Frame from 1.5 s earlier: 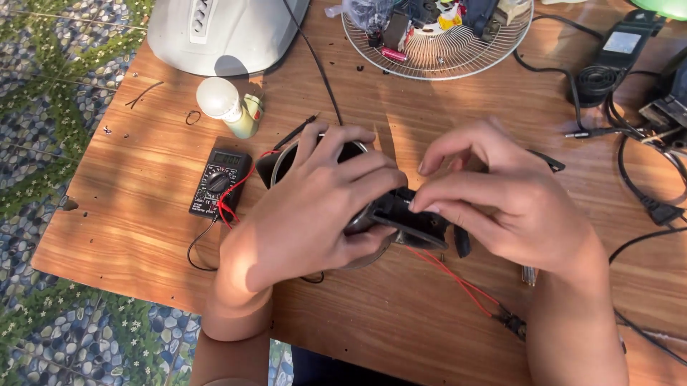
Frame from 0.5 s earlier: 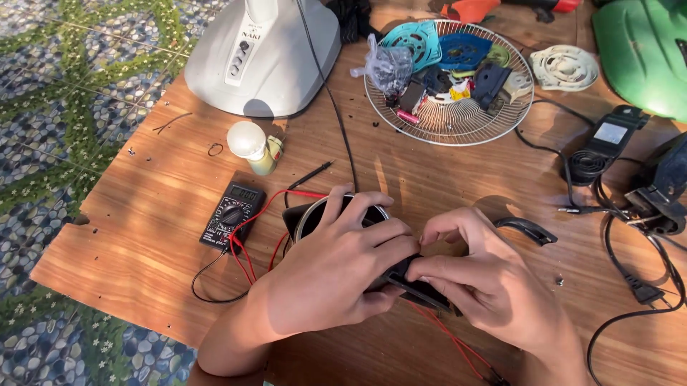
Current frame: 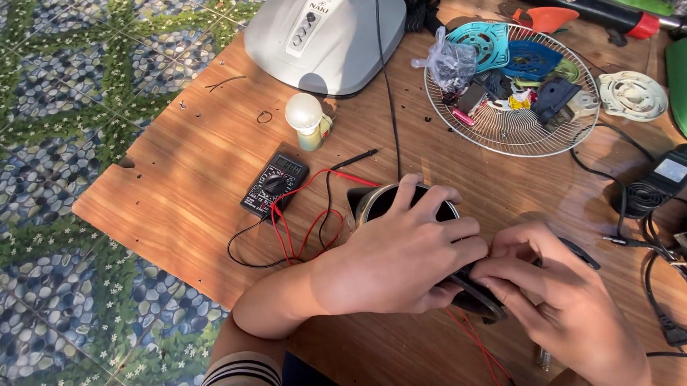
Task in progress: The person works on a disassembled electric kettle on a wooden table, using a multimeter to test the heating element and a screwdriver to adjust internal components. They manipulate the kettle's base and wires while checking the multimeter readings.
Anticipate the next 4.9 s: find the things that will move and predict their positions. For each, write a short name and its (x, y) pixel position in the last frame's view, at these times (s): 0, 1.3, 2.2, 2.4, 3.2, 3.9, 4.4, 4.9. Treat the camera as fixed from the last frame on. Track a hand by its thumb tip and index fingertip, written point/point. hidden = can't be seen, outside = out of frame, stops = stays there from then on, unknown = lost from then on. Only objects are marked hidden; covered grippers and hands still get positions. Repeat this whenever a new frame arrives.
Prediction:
steel electric kettle with black handle: (413, 236) (413, 233) (408, 232) (407, 232) (409, 231) (403, 226) (403, 242) (401, 257)
left hand: (450, 299)/(473, 250) (455, 287)/(463, 244) (447, 291)/(462, 246) (448, 290)/(463, 245) (451, 288)/(461, 246) (450, 285)/(459, 247) (455, 287)/(464, 250) (457, 292)/(449, 258)
right hand: (493, 282)/(474, 273) (485, 275)/(502, 259) (478, 277)/(483, 267) (475, 276)/(475, 266) (472, 270)/(470, 270) (474, 274)/(476, 257) (614, 372)/outside outside

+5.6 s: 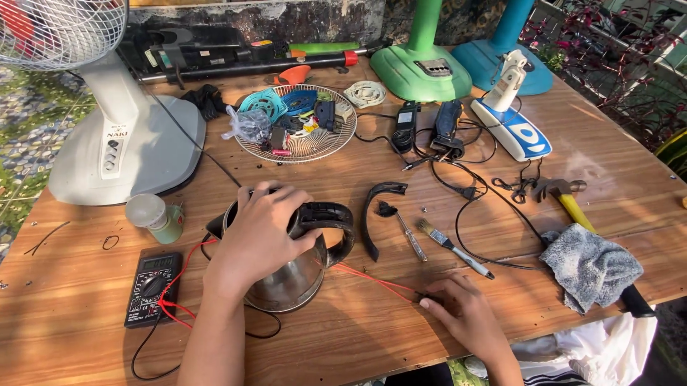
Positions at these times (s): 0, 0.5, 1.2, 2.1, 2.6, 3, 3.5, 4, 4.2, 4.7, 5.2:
steel electric kettle with black handle: (281, 242) (279, 243) (270, 225) (265, 217) (266, 219) (265, 219) (263, 215) stops
clear-handled tester screwdriver: (411, 237) (410, 238) (391, 183) (375, 208) (374, 208) (373, 209) (371, 213) (366, 227) (365, 225) (359, 214) (366, 204)
left hand: (318, 234)/(309, 204) (317, 233)/(307, 203) (315, 232)/(305, 203) (306, 239)/(298, 196) (307, 239)/(297, 197) (306, 238)/(298, 195) (305, 232)/(297, 197) (307, 225)/(300, 198) (309, 226)/(300, 198) (310, 224)/(298, 199) (305, 229)/(296, 197)
right hand: (424, 302)/(429, 295) (418, 253)/(428, 248) (416, 186)/(418, 170) (393, 221)/(387, 202) (394, 219)/(388, 200) (392, 219)/(388, 202) (386, 228)/(393, 209) (381, 237)/(388, 233) (380, 235)/(384, 230) (378, 234)/(375, 217) (383, 210)/(387, 202)

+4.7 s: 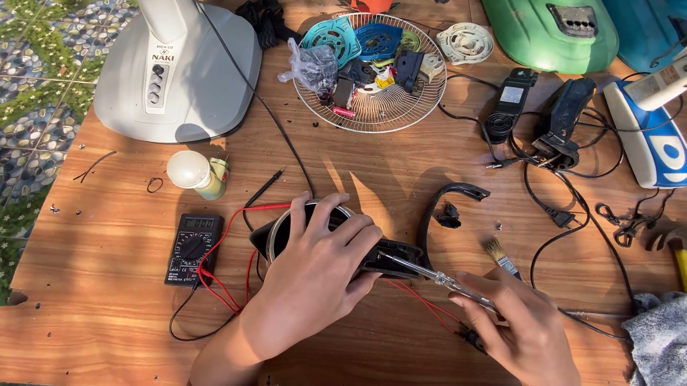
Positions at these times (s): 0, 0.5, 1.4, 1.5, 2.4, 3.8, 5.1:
clear-handled tester screwdriver: (443, 281) (458, 269) (462, 284) (462, 284) (460, 281) (471, 272) (455, 269)
left hand: (377, 273)/(370, 241) (370, 274)/(369, 238) (370, 273)/(372, 234) (370, 274)/(374, 233) (384, 271)/(380, 231) (374, 236)/(387, 212) (387, 268)/(372, 239)
right hand: (458, 302)/(460, 282) (471, 270)/(480, 261) (474, 288)/(480, 265) (473, 285)/(479, 268) (468, 280)/(476, 274) (478, 271)/(484, 264) (463, 274)/(472, 265)

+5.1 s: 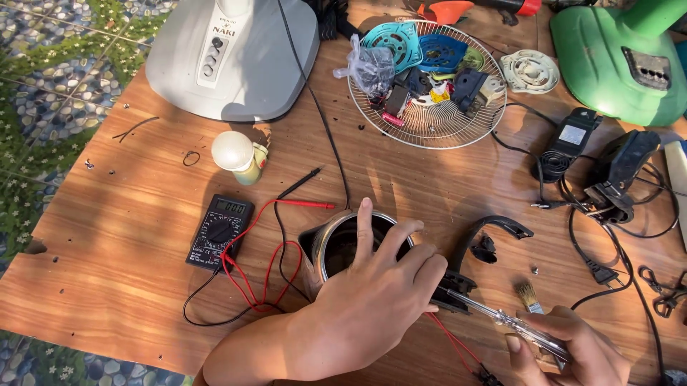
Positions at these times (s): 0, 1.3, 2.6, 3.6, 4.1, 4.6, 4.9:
right hand: (514, 327)/(525, 319) (505, 325)/(516, 313) (508, 315)/(518, 309) stops

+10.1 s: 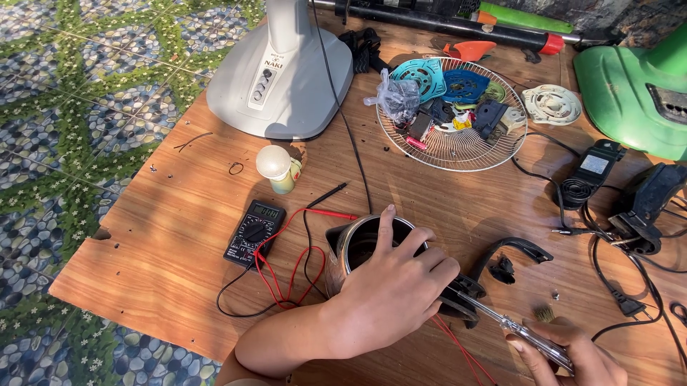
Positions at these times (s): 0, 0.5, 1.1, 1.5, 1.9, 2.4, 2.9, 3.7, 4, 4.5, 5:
right hand: (513, 330)/(527, 324) (513, 328)/(527, 324) (514, 328)/(529, 323) (513, 329)/(529, 325) (513, 330)/(529, 324) (513, 330)/(528, 325) (513, 330)/(527, 328) (512, 331)/(528, 328) (513, 332)/(529, 329) (516, 330)/(528, 328) (505, 343)/(532, 337)

